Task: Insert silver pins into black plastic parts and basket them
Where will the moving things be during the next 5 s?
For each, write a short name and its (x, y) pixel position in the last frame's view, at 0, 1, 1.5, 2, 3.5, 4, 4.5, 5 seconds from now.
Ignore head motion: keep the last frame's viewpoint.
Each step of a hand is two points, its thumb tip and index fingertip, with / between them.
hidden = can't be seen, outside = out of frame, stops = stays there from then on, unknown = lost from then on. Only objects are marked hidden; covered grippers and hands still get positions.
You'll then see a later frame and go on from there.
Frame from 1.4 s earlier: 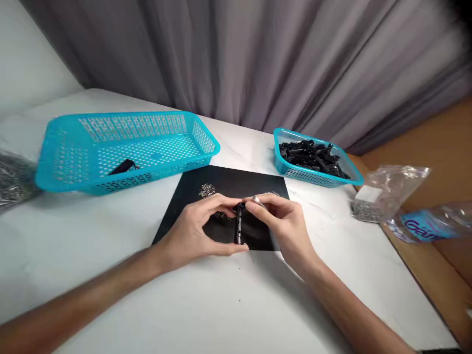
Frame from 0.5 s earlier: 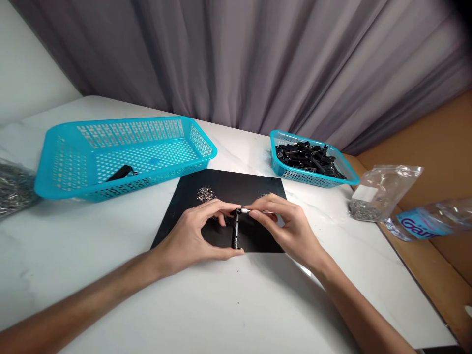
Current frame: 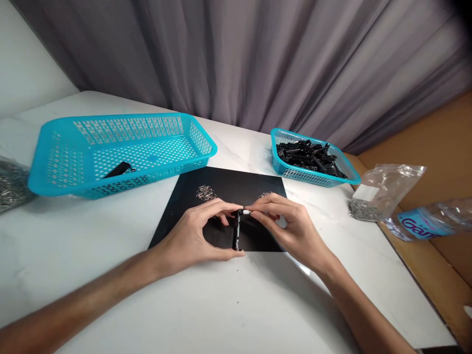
black plastic part: (237, 230) (239, 215) hidden hidden hidden hidden hidden hidden
black plastic part: (118, 170) (118, 170) (97, 180) (91, 145) (236, 219) (225, 215) (227, 217) (228, 221)
thin metal tool with white tip: (254, 213) (248, 222) (314, 143) hidden (257, 211) (253, 218) (251, 227) (251, 230)
left hand: (242, 253)/(244, 211) (244, 255)/(237, 192) (100, 183)/(80, 183) (90, 142)/(82, 150) (232, 226)/(238, 218) (231, 241)/(232, 193) (230, 242)/(233, 192) (229, 244)/(237, 196)
right hand: (256, 215)/(242, 213) (243, 222)/(249, 227) (309, 148)/(308, 154) (227, 242)/(217, 221) (248, 213)/(248, 216) (241, 222)/(243, 207) (236, 233)/(235, 224) (238, 241)/(235, 229)

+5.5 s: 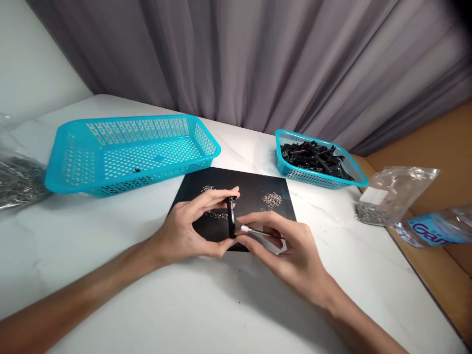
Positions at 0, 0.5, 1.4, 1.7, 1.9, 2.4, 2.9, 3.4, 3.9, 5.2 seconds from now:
black plastic part: (231, 217) (232, 223) (232, 227) (231, 223) (231, 223) (235, 226) (235, 230) (229, 220) (231, 224) (229, 216)
thin metal tool with white tip: (254, 231) (258, 235) (254, 239) (254, 236) (252, 236) (252, 237) (253, 223) (254, 237) (249, 246) (271, 220)
left hand: (234, 240)/(241, 193) (232, 248)/(241, 199) (228, 246)/(246, 201) (230, 244)/(243, 198) (229, 245)/(243, 198) (229, 246)/(246, 201) (227, 246)/(245, 204) (225, 241)/(241, 195) (226, 237)/(242, 201) (229, 235)/(236, 191)
right hand: (244, 240)/(240, 225) (239, 244)/(240, 223) (237, 253)/(235, 232) (236, 248)/(236, 228) (237, 250)/(238, 233) (239, 252)/(244, 233) (234, 249)/(247, 221) (252, 244)/(244, 240) (252, 244)/(235, 246) (264, 220)/(263, 223)

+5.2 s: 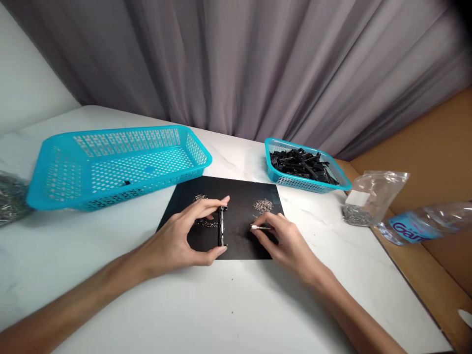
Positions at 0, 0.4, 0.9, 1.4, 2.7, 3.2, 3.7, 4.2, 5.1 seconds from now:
black plastic part: (221, 226) (223, 233) (229, 238) (228, 237) (226, 238) (226, 240) (226, 243) (229, 231) hidden
black plastic part: hidden hidden hidden hidden hidden hidden hidden (89, 192) (80, 188)
thin metal tool with white tip: (262, 228) (264, 221) (255, 215) (247, 223) (241, 230) (243, 224) (241, 226) (243, 231) (244, 230)
left hand: (221, 245)/(227, 201) (220, 255)/(229, 211) (226, 259)/(233, 219) (228, 259)/(232, 217) (225, 257)/(229, 217) (224, 256)/(232, 218) (223, 257)/(235, 220) (234, 259)/(234, 214) (93, 195)/(89, 194)
right hand: (255, 228)/(255, 231) (252, 222)/(251, 223) (244, 216)/(242, 215) (238, 222)/(233, 225) (242, 231)/(226, 221) (247, 226)/(239, 225) (247, 228)/(236, 227) (230, 240)/(236, 241) (235, 224)/(223, 214)

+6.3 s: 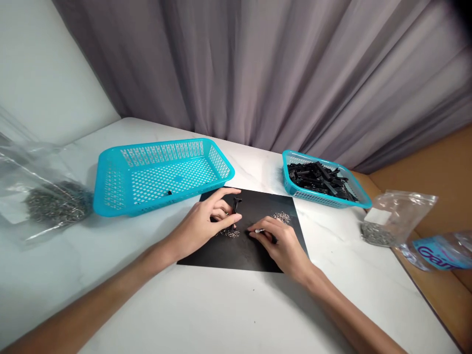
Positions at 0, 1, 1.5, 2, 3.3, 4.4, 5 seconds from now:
black plastic part: (235, 211) (247, 227) (251, 233) (250, 237) (252, 243) (251, 240) (249, 229)
thin metal tool with white tip: (263, 232) (274, 233) (278, 237) (280, 247) (272, 252) hidden hidden
left hand: (241, 216)/(239, 193) (251, 244)/(251, 212) (254, 251)/(257, 211) (252, 251)/(257, 216) (249, 248)/(262, 227) (248, 245)/(260, 219) (249, 242)/(255, 210)
right hand: (253, 232)/(248, 234) (263, 232)/(257, 234) (264, 235)/(261, 234) (260, 244)/(260, 247) (247, 258)/(250, 262) (258, 258)/(248, 260) (276, 235)/(274, 221)

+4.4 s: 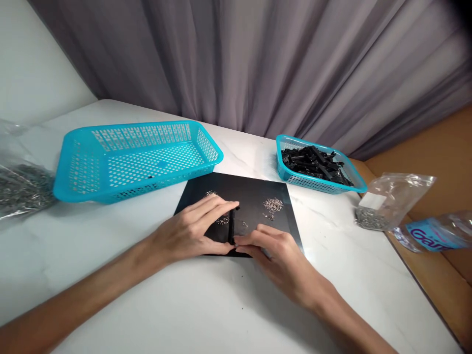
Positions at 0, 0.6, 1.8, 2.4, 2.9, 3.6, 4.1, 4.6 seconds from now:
black plastic part: (232, 226) (228, 215) (241, 223) (235, 203) (234, 208) (235, 212) (249, 230) (248, 231)
thin metal tool with white tip: hidden hidden (271, 215) (270, 217) (264, 228) (266, 228) (277, 212) hidden
left hand: (233, 233)/(244, 204) (234, 229)/(239, 195) (249, 249)/(247, 205) (249, 220)/(236, 186) (250, 225)/(237, 193) (249, 232)/(239, 193) (258, 258)/(254, 206) (258, 261)/(253, 207)
right hand: (243, 246)/(233, 248) (264, 222)/(263, 208) (259, 214)/(259, 216) (257, 215)/(251, 215) (252, 225)/(243, 221) (252, 228)/(248, 231) (265, 206)/(255, 207) (260, 214)/(252, 211)

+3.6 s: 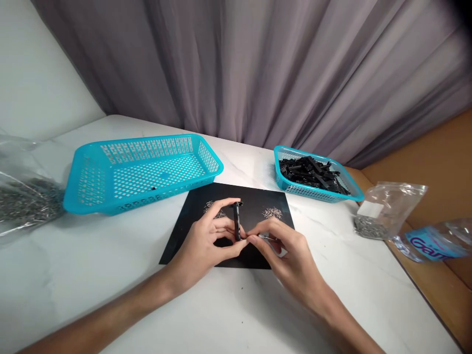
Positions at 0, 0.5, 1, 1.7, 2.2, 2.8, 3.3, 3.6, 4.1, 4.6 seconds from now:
black plastic part: (237, 221) (250, 240) (249, 240) (250, 242) (244, 239) (247, 237) stops
thin metal tool with white tip: (266, 237) (277, 221) hidden hidden hidden (267, 230) (271, 226) (271, 226) (273, 229) hidden
left hand: (250, 241)/(240, 202) (259, 267)/(254, 215) (259, 271)/(254, 216) (260, 272)/(255, 216) (255, 266)/(250, 214) (257, 265)/(253, 213) (259, 261)/(254, 211) (258, 258)/(256, 212) (259, 269)/(257, 213) (256, 263)/(254, 212)
right hand: (253, 237)/(249, 240) (265, 215)/(256, 217) (261, 223)/(253, 220) (267, 229)/(255, 219) (254, 229)/(244, 218) (259, 222)/(255, 221) (260, 220)/(257, 225) (261, 222)/(259, 228) (265, 225)/(260, 225) (265, 230)/(254, 224)

